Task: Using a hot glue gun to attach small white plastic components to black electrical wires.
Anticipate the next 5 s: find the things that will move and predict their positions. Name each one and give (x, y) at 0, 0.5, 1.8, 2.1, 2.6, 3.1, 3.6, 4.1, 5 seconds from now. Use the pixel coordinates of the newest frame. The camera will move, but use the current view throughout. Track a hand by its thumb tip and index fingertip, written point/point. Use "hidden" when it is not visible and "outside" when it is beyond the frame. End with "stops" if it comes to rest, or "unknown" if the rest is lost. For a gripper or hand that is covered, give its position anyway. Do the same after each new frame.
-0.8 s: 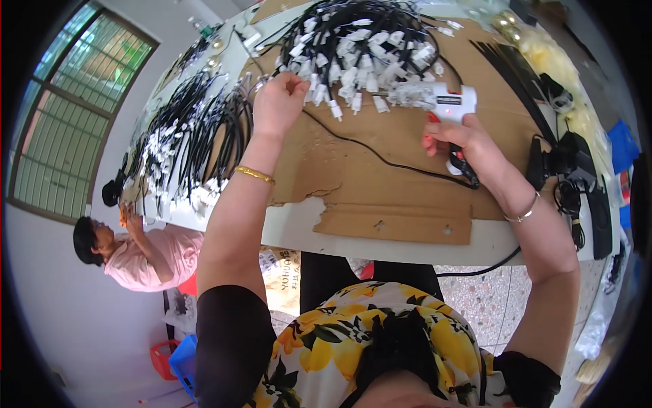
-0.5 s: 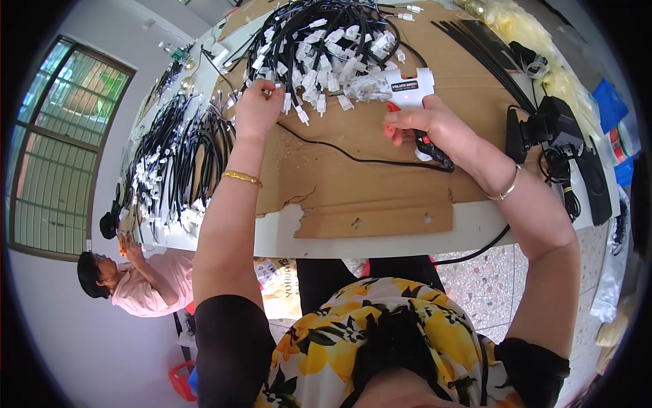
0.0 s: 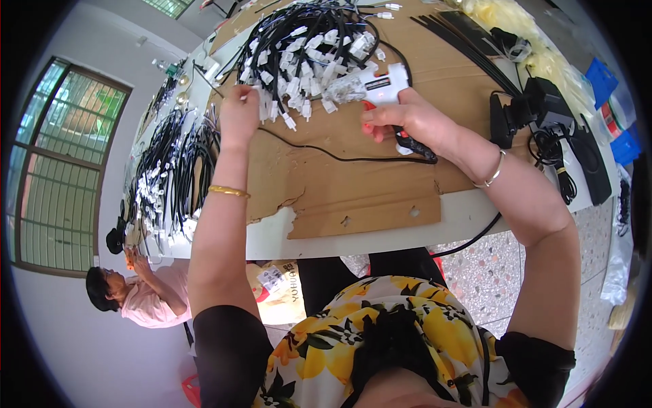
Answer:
white hot glue gun: (380, 86) (366, 124) (401, 97) (402, 95) (383, 115) (378, 116) stops
black wire with white connector: hidden (270, 43) (282, 78) (294, 82) (309, 76) (310, 78) (313, 79) (311, 79) (305, 80)
left hand: (256, 89)/(253, 89) (272, 60)/(280, 54) (307, 131)/(301, 107) (312, 135)/(305, 115) stops
right hand: (371, 115)/(371, 118) (363, 160)/(351, 139) (383, 128)/(378, 117) (384, 131)/(379, 121) (372, 150)/(368, 137) stops

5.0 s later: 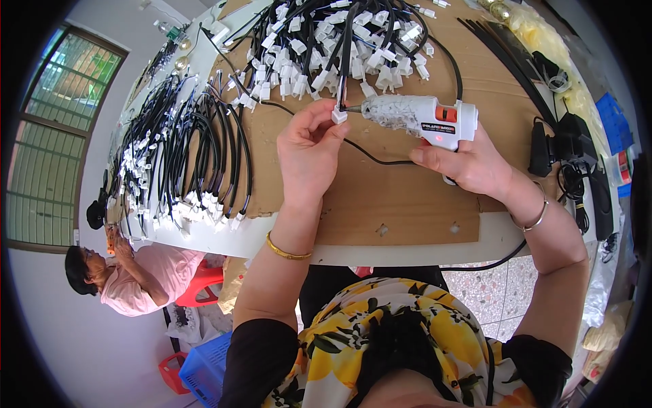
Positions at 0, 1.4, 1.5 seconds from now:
left hand: (345, 126)/(338, 105) (347, 129)/(331, 119) (347, 129)/(331, 120)

